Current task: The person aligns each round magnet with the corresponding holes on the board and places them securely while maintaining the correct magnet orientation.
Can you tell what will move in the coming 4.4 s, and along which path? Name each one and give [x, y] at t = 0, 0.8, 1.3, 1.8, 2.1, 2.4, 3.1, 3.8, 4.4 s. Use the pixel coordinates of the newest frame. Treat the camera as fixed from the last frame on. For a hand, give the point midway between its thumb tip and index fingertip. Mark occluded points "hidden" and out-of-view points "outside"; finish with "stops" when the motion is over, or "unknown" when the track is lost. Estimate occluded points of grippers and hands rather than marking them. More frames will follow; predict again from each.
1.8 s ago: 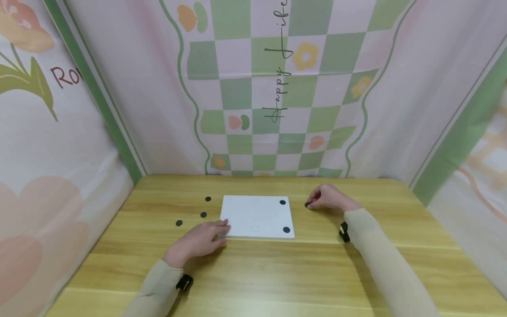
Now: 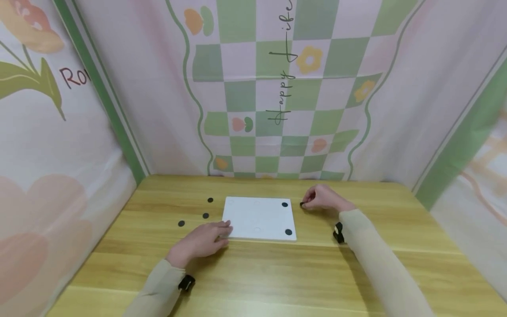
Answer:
round black magnet: [302, 204] [292, 200] [283, 197] [276, 198] [274, 199] [271, 198] [267, 200] [261, 200] [259, 201]
right hand: [314, 205] [304, 202] [295, 199] [288, 200] [286, 200] [283, 200] [279, 201] [273, 201] [271, 202]

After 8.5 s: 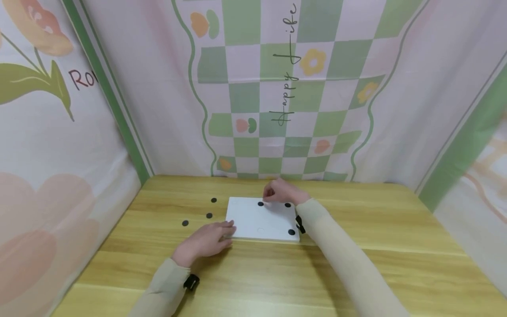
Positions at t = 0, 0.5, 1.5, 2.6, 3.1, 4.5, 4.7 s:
right hand: [274, 200] [277, 201] [287, 207] [296, 227] [297, 236] stops

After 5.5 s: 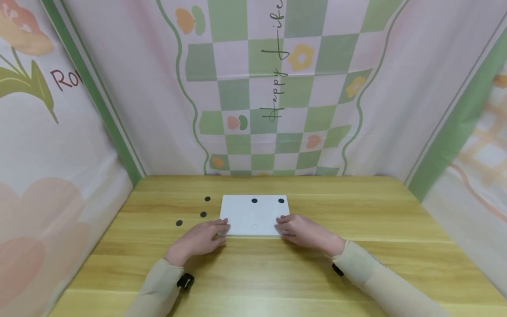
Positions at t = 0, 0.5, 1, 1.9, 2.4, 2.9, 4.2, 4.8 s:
left hand: [239, 233] [234, 229] [219, 225] [195, 222] [190, 223] stops

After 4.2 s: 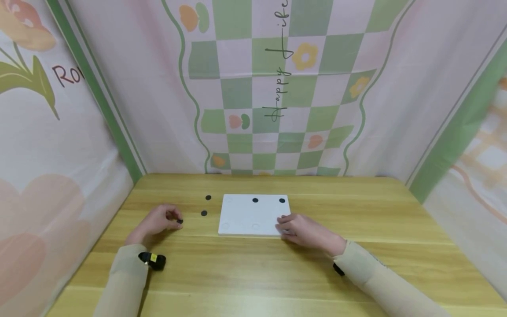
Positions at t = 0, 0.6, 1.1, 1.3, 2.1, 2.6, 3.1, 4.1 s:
round black magnet: [180, 221] [180, 220] [180, 220] [180, 220] [186, 216] [195, 214] [205, 214] [227, 216]
left hand: [192, 223] [191, 221] [192, 221] [192, 221] [198, 218] [206, 217] [217, 217] [238, 217]

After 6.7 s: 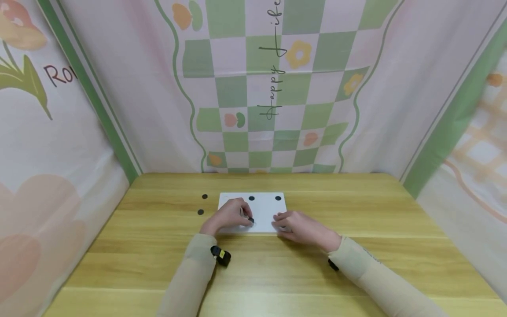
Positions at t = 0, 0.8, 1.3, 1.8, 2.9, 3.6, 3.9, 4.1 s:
left hand: [262, 222] [263, 224] [263, 224] [263, 224] [259, 221] [246, 216] [240, 216] [237, 215]

